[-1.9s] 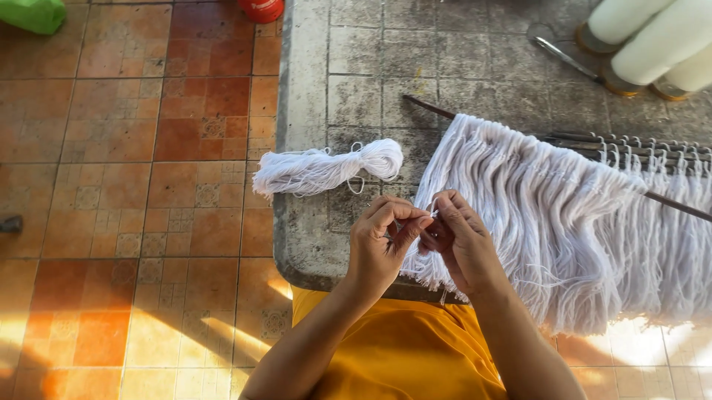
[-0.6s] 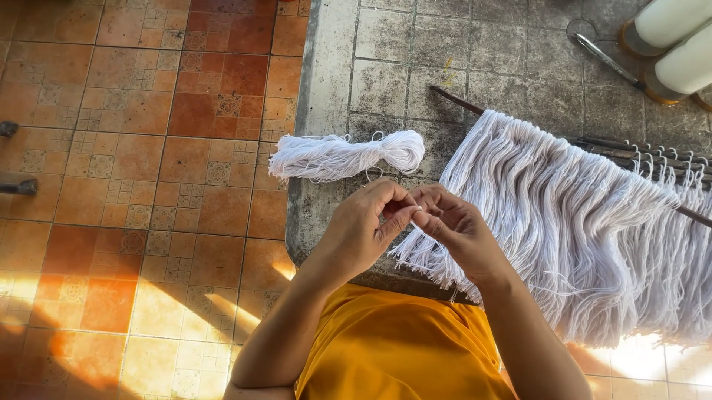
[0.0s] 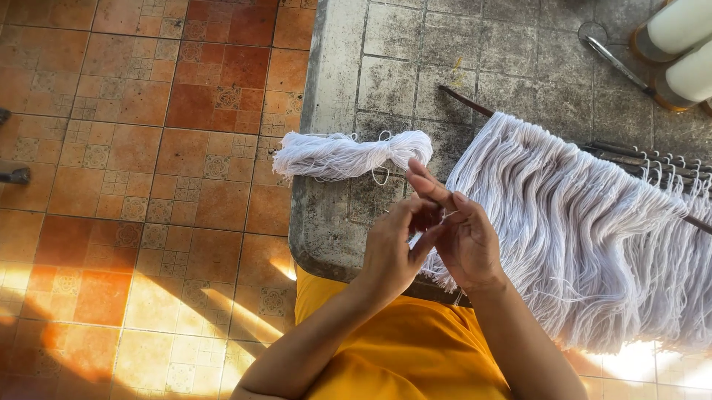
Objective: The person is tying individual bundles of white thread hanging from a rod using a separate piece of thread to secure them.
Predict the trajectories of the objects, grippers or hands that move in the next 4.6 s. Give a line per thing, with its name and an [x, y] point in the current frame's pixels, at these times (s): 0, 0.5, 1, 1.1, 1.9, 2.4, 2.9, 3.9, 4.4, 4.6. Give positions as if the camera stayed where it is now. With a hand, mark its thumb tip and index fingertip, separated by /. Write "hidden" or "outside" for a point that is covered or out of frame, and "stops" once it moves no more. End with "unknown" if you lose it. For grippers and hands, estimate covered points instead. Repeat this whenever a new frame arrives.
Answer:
knotted skein of white thread: [352, 154] [345, 152] [335, 148] [334, 148] [346, 147] [353, 147] stops
white thread strand: hidden hidden [400, 147] [399, 147] [429, 306] [427, 180] [406, 192] [364, 205] stops
left hand: [447, 227]/[438, 211] [372, 164]/[369, 163] [374, 158]/[378, 153] [378, 160]/[381, 152] [395, 163]/[405, 150] [363, 207]/[376, 187] [349, 208]/[341, 201] [350, 205]/[343, 211] [326, 209]/[320, 207] [359, 217]/[350, 216]
right hand: [449, 205]/[418, 196] [454, 160]/[446, 161] [415, 158]/[422, 148] [414, 155]/[420, 148] [449, 273]/[439, 266] [510, 158]/[517, 157] [481, 162]/[469, 180] [370, 220]/[361, 202] [384, 220]/[379, 205] [367, 226]/[360, 207]

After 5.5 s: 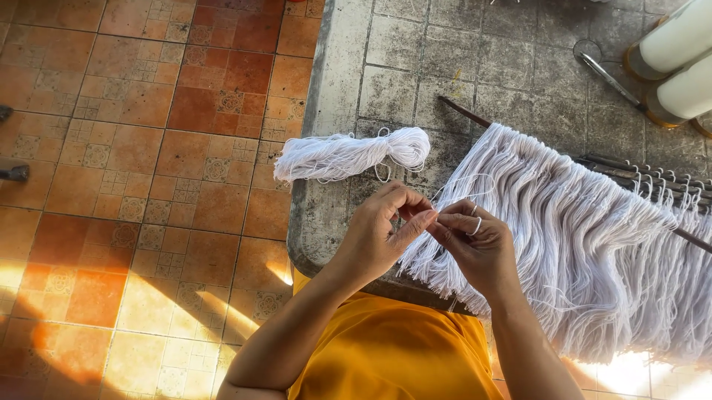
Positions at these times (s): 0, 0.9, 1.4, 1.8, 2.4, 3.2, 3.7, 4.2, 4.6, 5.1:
white thread strand: [435, 211] [466, 181] [430, 202] [424, 238] [441, 234] [459, 210] [448, 218] [442, 219] [439, 221] [445, 213]
left hand: [433, 214]/[431, 214] [366, 185]/[373, 188] [414, 208]/[412, 210] [453, 234]/[454, 229] [479, 288]/[469, 288] [455, 215]/[450, 215] [424, 202]/[425, 207] [426, 198]/[418, 199] [427, 197]/[419, 194] [440, 214]/[439, 208]
right hand: [425, 223]/[426, 226] [558, 178]/[568, 184] [432, 205]/[428, 199] [440, 255]/[440, 238] [469, 210]/[473, 210] [466, 209]/[460, 217] [469, 221]/[458, 225] [454, 223]/[451, 223] [447, 227]/[442, 226] [445, 221]/[439, 206]

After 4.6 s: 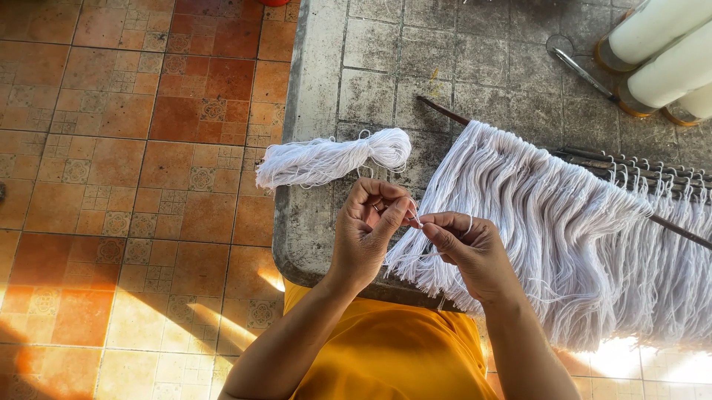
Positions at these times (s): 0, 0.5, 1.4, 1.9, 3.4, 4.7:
knotted skein of white thread: [333, 158] [333, 158] [333, 158] [333, 158] [318, 146] [324, 145]
white thread strand: [418, 222] [422, 216] [434, 207] [448, 214] hidden hidden
white thread strand: hidden hidden hidden hidden [413, 305] [411, 191]
left hand: [404, 200]/[397, 197] [417, 217]/[415, 211] [420, 208]/[421, 206] [436, 220]/[432, 219] [365, 146]/[373, 132] [328, 192]/[321, 189]
right hand: [427, 228]/[423, 227] [422, 223]/[417, 208] [453, 209]/[438, 234] [467, 193]/[438, 173] [429, 195]/[428, 182] [498, 186]/[514, 194]

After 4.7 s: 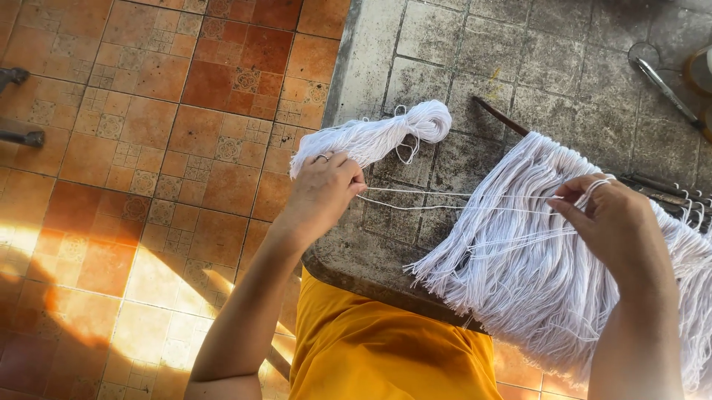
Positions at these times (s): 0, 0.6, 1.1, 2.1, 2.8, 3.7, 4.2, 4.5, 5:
white thread strand: [456, 199] [424, 215] [521, 166] [482, 226] [520, 211] [491, 216] [483, 211] [479, 199] [506, 217]
left hand: [366, 188]/[359, 183] [414, 206]/[406, 206] [408, 172]/[416, 181] [501, 231]/[499, 220] [512, 219]/[505, 217] [477, 192]/[478, 203] [482, 191]/[481, 204] [467, 174]/[465, 190] [495, 213]/[484, 221]
right hand: [554, 206]/[572, 218] [421, 226]/[413, 208] [633, 158]/[644, 166] [513, 244]/[515, 231] [514, 206]/[519, 203] [520, 206]/[490, 216] [504, 213]/[484, 195] [485, 216]/[471, 221] [500, 227]/[479, 204]

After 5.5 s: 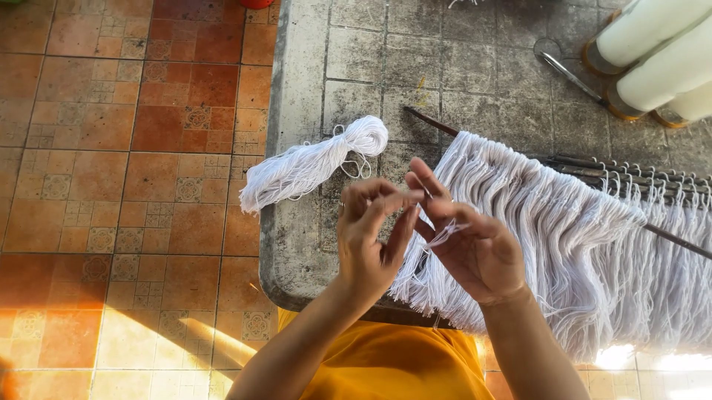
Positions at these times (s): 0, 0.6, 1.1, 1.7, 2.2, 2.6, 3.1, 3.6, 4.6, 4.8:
white thread strand: hidden hidden hidden [340, 204] [419, 237] [408, 212] [401, 222] [401, 229] [355, 234] [388, 224]
left hand: [412, 208]/[418, 201] [432, 243]/[439, 233] [339, 173]/[347, 156] [340, 168]/[343, 153] [411, 216]/[440, 214] [380, 230]/[392, 236] [313, 233]/[313, 228] [332, 260]/[328, 259] [347, 233]/[348, 220] [387, 245]/[410, 229]
right hand: [483, 216]/[431, 207] [496, 189]/[460, 186] [369, 195]/[386, 194] [409, 268]/[416, 280] [417, 198]/[431, 185] [447, 209]/[453, 192] [483, 179]/[489, 170] [484, 187]/[490, 175] [360, 244]/[350, 236] [393, 217]/[393, 220]

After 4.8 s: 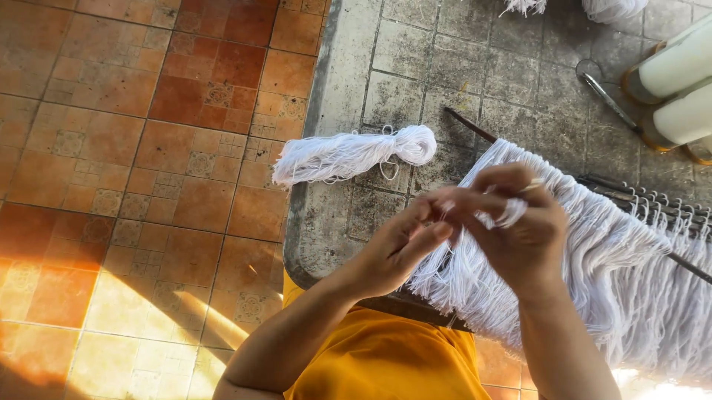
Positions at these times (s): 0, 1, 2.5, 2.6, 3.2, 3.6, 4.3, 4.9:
white thread strand: [447, 211] [456, 224] [472, 206] [468, 207] [468, 205] [467, 206] [457, 213] [456, 210]
left hand: [452, 230]/[470, 219] [450, 238]/[456, 241] [461, 207]/[458, 204] [456, 202]/[461, 199] [464, 213]/[464, 204] [458, 202]/[460, 205] [449, 206]/[451, 208] [447, 206]/[442, 212]
right hand: [448, 206]/[451, 208] [449, 218]/[448, 206] [471, 216]/[473, 212] [473, 212]/[475, 208] [468, 213]/[470, 212] [474, 208]/[471, 215] [470, 204]/[459, 218] [468, 211]/[454, 207]

